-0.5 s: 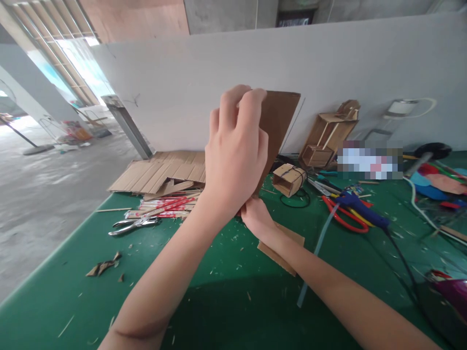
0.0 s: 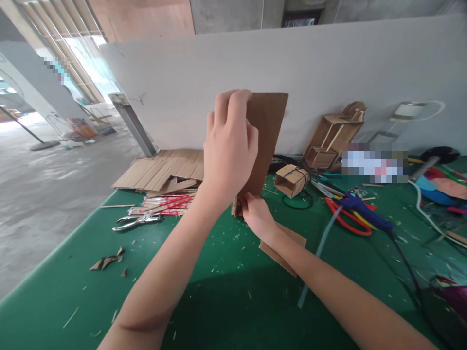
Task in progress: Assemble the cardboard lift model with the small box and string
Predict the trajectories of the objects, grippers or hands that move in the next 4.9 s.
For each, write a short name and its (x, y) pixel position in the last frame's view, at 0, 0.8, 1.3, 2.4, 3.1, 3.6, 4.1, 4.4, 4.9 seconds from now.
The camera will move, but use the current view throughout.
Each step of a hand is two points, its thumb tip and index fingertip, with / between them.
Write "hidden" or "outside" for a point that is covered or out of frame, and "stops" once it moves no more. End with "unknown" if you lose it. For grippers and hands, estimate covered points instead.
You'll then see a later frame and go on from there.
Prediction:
small cardboard box with black string: (291, 180) (291, 180) (291, 180) (291, 180) (291, 180) (308, 161) (298, 175) (296, 181) (314, 149)
left hand: (251, 121)/(264, 98) (244, 120)/(257, 98) (250, 118)/(256, 88) (239, 123)/(251, 93) (242, 116)/(251, 86) (241, 120)/(243, 82) (237, 111)/(235, 58) (237, 115)/(242, 58) (240, 126)/(252, 77)
right hand: (242, 200)/(239, 204) (246, 210)/(249, 216) (257, 195)/(267, 205) (256, 194)/(264, 204) (274, 261)/(271, 231) (300, 170)/(310, 155) (299, 173)/(297, 166) (299, 185)/(299, 170) (318, 148)/(327, 142)

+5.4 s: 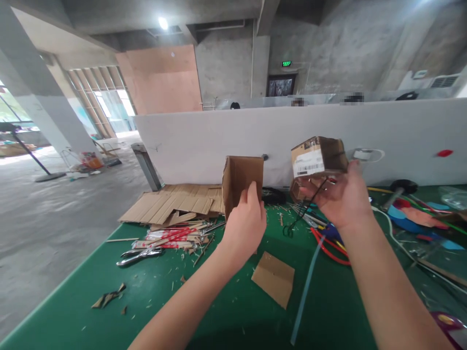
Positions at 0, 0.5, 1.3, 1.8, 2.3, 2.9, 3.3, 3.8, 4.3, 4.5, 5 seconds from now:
small cardboard box with black string: (319, 158) (300, 159) (277, 204) (278, 205) (288, 160) (286, 147) (285, 140) (283, 139) (281, 142) (274, 150) (267, 161)
left hand: (260, 203)/(256, 184) (256, 197)/(258, 183) (260, 199)/(262, 191) (259, 199)/(262, 196) (263, 197)/(266, 198) stops
right hand: (352, 158)/(318, 161) (316, 163)/(306, 161) (288, 207)/(287, 202) (274, 209)/(286, 200) (315, 156)/(292, 160) (315, 141)/(292, 147) (312, 134)/(294, 141) (309, 133)/(294, 140) (306, 135)/(294, 142) (296, 141)/(288, 133) (291, 154)/(284, 141)

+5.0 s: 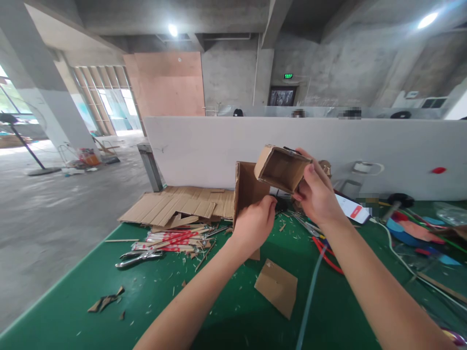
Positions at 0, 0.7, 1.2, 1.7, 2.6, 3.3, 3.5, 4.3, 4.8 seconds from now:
small cardboard box with black string: (282, 169) (284, 165) (283, 163) (279, 162) (274, 161) (273, 164) (272, 167) (272, 172) (268, 178)
left hand: (272, 206)/(275, 205) (270, 206)/(272, 200) (270, 217)/(263, 197) (271, 209)/(260, 189) (266, 206)/(252, 185) (268, 207)/(253, 185) (268, 207)/(254, 185) (286, 225)/(279, 206) (282, 218)/(279, 202)
right hand: (305, 164)/(297, 150) (307, 162)/(297, 151) (305, 160)/(297, 148) (301, 158)/(294, 145) (293, 158)/(288, 142) (292, 160)/(285, 143) (289, 162)/(284, 146) (288, 167)/(281, 151) (284, 174)/(278, 155)

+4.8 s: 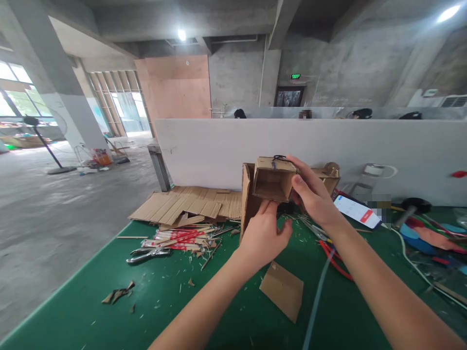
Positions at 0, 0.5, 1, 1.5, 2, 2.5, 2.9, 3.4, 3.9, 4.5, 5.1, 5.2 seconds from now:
tall cardboard lift frame: (253, 208) (254, 209) (254, 210) (253, 212) (253, 212) (256, 218) (259, 216) (258, 214) (257, 216) (257, 222) (261, 223) (261, 224)
small cardboard box with black string: (275, 180) (274, 185) (274, 186) (273, 188) (271, 191) (271, 191) (271, 189) (265, 192) (264, 193) (263, 197) (266, 198) (267, 198)
left hand: (289, 220)/(286, 204) (287, 222)/(283, 211) (287, 223)/(284, 210) (286, 225)/(281, 211) (285, 234)/(279, 225) (262, 199)/(259, 186) (257, 189)/(253, 161) (249, 189)/(246, 164) (249, 189)/(248, 164) (245, 191)/(249, 166) stops
right hand: (292, 176)/(286, 157) (291, 184)/(285, 163) (291, 185)/(284, 165) (289, 189)/(282, 167) (286, 193)/(281, 172) (286, 196)/(281, 173) (284, 193)/(280, 173) (278, 198)/(279, 175) (308, 171)/(298, 171) (308, 170)/(305, 170) (285, 208)/(277, 200) (295, 193)/(291, 193)

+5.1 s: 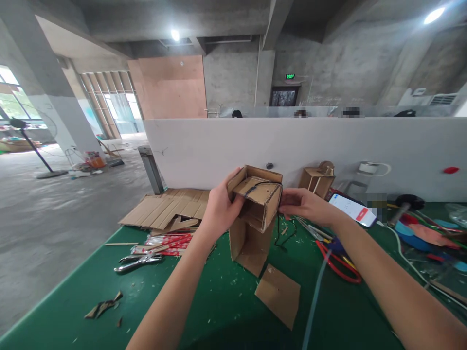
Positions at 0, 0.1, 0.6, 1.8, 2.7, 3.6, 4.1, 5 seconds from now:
tall cardboard lift frame: (252, 227) (253, 228) (252, 227) (256, 219) (250, 206) (261, 222) stops
small cardboard box with black string: (258, 200) (259, 201) (259, 201) (241, 176) (253, 180) (267, 195) (269, 196) (268, 201)
left hand: (238, 194)/(241, 168) (239, 195)/(242, 168) (240, 195)/(243, 169) (223, 172)/(217, 153) (238, 178)/(235, 155) (249, 192)/(248, 168) (249, 193)/(256, 172) (254, 197)/(256, 172)
right hand: (278, 211)/(269, 202) (288, 194)/(284, 194) (280, 204)/(280, 208) unknown

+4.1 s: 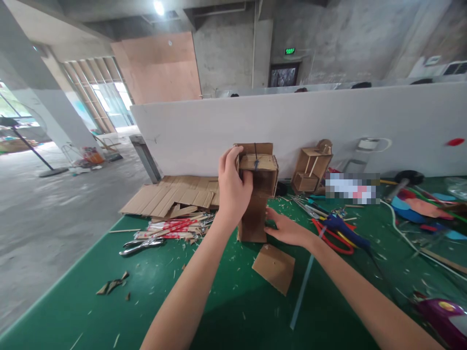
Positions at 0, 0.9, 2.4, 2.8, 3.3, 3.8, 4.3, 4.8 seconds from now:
small cardboard box with black string: (259, 174) (259, 178) (265, 185) (263, 181) (263, 183) (264, 183) (262, 182) (260, 180)
blue hot glue gun with glue stick: (341, 227) (341, 227) (341, 227) (342, 228) (342, 228) (338, 226) (329, 224) (312, 236)
left hand: (240, 173)/(245, 149) (245, 176)/(244, 149) (267, 182)/(250, 154) (249, 181)/(247, 153) (242, 178)/(246, 153) (245, 179)/(247, 153) (244, 176)/(244, 152) (242, 175)/(242, 151)
right hand: (264, 227)/(258, 207) (269, 234)/(255, 207) (289, 240)/(284, 238) (332, 236)/(321, 222) (356, 245)/(348, 226) (345, 234)/(347, 218) (328, 229)/(327, 217) (316, 239)/(312, 223)

